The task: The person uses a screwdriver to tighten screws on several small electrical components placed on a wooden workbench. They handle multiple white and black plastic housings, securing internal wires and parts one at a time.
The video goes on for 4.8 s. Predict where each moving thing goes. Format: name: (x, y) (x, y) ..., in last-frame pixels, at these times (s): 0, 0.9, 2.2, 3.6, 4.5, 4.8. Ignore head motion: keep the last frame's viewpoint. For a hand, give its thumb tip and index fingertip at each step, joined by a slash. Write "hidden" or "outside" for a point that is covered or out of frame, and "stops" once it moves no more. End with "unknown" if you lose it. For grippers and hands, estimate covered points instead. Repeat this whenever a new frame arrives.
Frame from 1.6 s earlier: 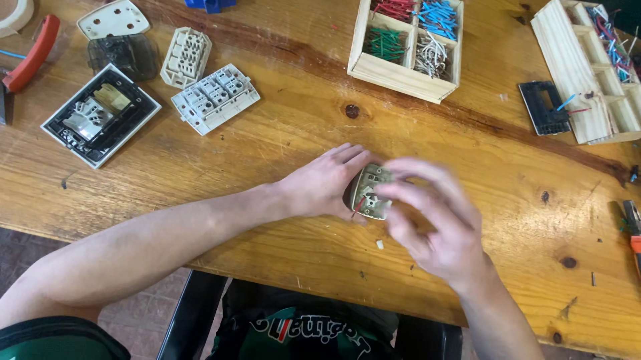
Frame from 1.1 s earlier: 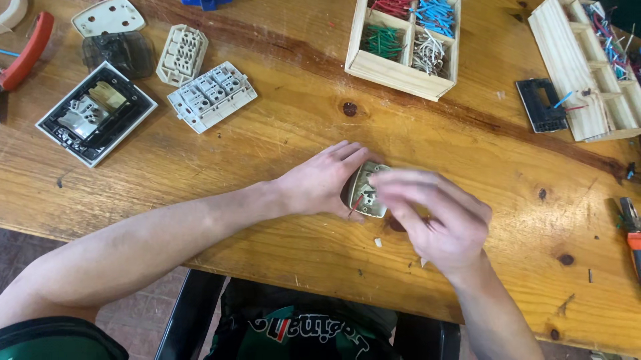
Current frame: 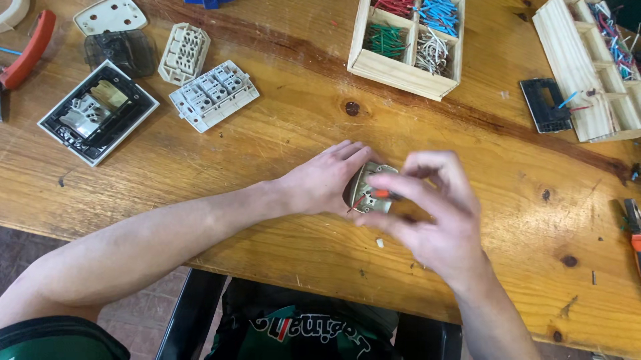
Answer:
cream plastic socket housing: (372, 189) (372, 190) (364, 155) (246, 38) stops
black plastic switch frame: (546, 105) (546, 105) (546, 105) (413, 191) (405, 196) (410, 197)
orange-handled screwdriver: (389, 194) (425, 189) outside (454, 214) (471, 237) (441, 244)
short red wire: (580, 108) (580, 108) hidden (440, 195) (398, 205) (399, 210)
short blue wire: (567, 101) (567, 101) (567, 101) (425, 193) (387, 189) (387, 189)
left hand: (367, 221)/(380, 166) (363, 225)/(380, 164) (360, 188)/(360, 123) (392, 228)/(402, 170) (378, 217)/(387, 199) (379, 218)/(387, 199)
right hand: (362, 212)/(376, 177) (421, 199)/(402, 183) outside (422, 223)/(440, 183) (473, 251)/(461, 239) (440, 256)/(431, 243)

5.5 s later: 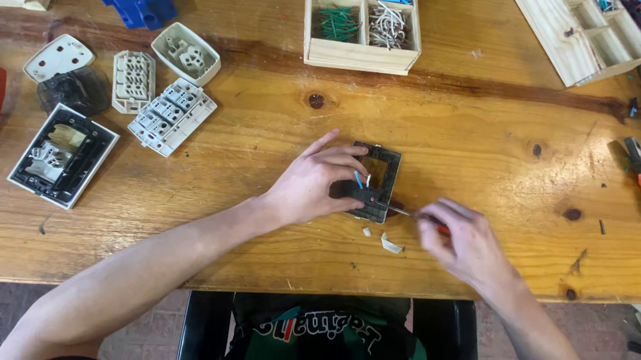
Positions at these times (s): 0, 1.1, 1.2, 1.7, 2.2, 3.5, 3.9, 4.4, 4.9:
black plastic switch frame: (373, 182) (371, 180) (371, 181) (371, 180) (370, 181) (360, 179) (358, 179) (362, 179) (356, 178)
orange-handled screwdriver: (423, 219) (426, 223) (425, 222) (422, 216) (428, 221) (400, 1) (420, 200) (417, 207) (414, 201)
right hand: (412, 232)/(418, 218) (437, 216)/(424, 223) (433, 216)/(427, 239) (420, 214)/(421, 215) (417, 227)/(431, 215) outside/(385, 22) (428, 204)/(418, 200) (422, 214)/(412, 205) (407, 205)/(410, 196)

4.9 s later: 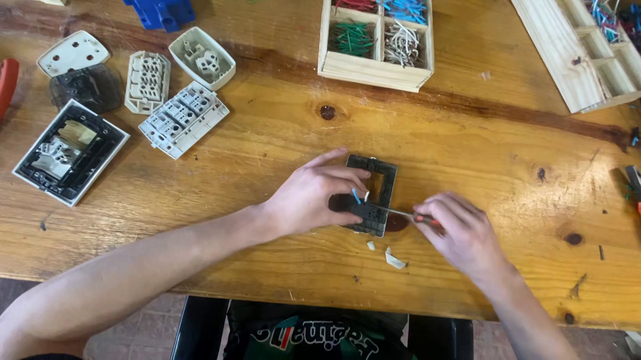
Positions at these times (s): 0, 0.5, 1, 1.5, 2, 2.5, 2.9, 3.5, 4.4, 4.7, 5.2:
black plastic switch frame: (369, 195) (369, 197) (369, 197) (369, 197) (369, 197) (368, 196) (368, 199) (368, 195) (354, 213) stops
orange-handled screwdriver: (420, 218) (422, 223) (422, 225) (423, 224) (423, 225) (462, 214) (434, 190) (443, 219) (453, 251) (420, 249) (412, 235)
short white wire: (367, 196) (367, 196) (367, 196) (367, 196) (367, 196) (367, 196) (403, 173) hidden hidden hidden hidden
short blue wire: (357, 196) (357, 196) (357, 196) (357, 196) (357, 196) (357, 196) (357, 196) (357, 196) (377, 216) (375, 210) (377, 209)
left hand: (360, 223)/(361, 199) (360, 225)/(361, 201) (359, 226)/(361, 202) (359, 226)/(362, 202) (360, 225)/(362, 201) (359, 227)/(360, 204) (357, 228)/(361, 204) (358, 226)/(361, 200) (358, 229)/(364, 183) (358, 215)/(369, 186) (354, 204)/(368, 186)
right hand: (412, 222)/(416, 213) (427, 222)/(416, 214) (440, 212)/(426, 237) (430, 221)/(420, 230) (434, 222)/(446, 197) (460, 193)/(446, 189) (392, 186)/(391, 184) (409, 32)/(414, 14) (472, 258)/(478, 265) (430, 262)/(437, 255) (423, 240)/(411, 231)

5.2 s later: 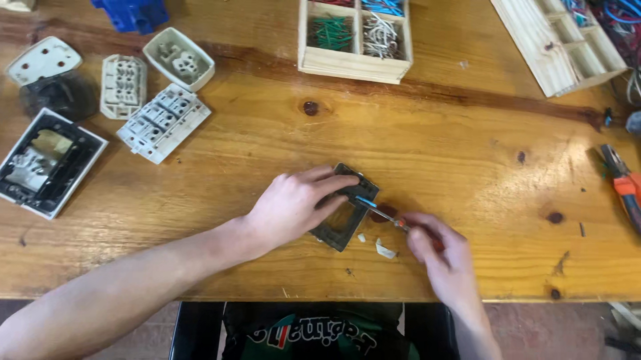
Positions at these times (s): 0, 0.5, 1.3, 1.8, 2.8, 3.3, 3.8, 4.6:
black plastic switch frame: (346, 208) (346, 207) (350, 215) (333, 217) (323, 193) (300, 168) (229, 108) (223, 128)
orange-handled screwdriver: (403, 224) (402, 226) (406, 190) (369, 202) outside (392, 152) (417, 148) (456, 190)
short blue wire: (366, 201) (366, 201) (377, 186) (357, 188) hidden hidden hidden hidden
left hand: (344, 197)/(356, 178) (345, 197)/(355, 179) (344, 203)/(345, 178) (336, 206)/(333, 180) (322, 184)/(321, 163) (299, 154)/(301, 131) (210, 93)/(228, 73) (317, 275)/(306, 234)
right hand: (414, 228)/(401, 221) (412, 233)/(402, 206) (367, 188)/(369, 181) (356, 190)/(345, 181) outside (383, 166)/(380, 146) (408, 157)/(410, 142) (453, 242)/(469, 213)

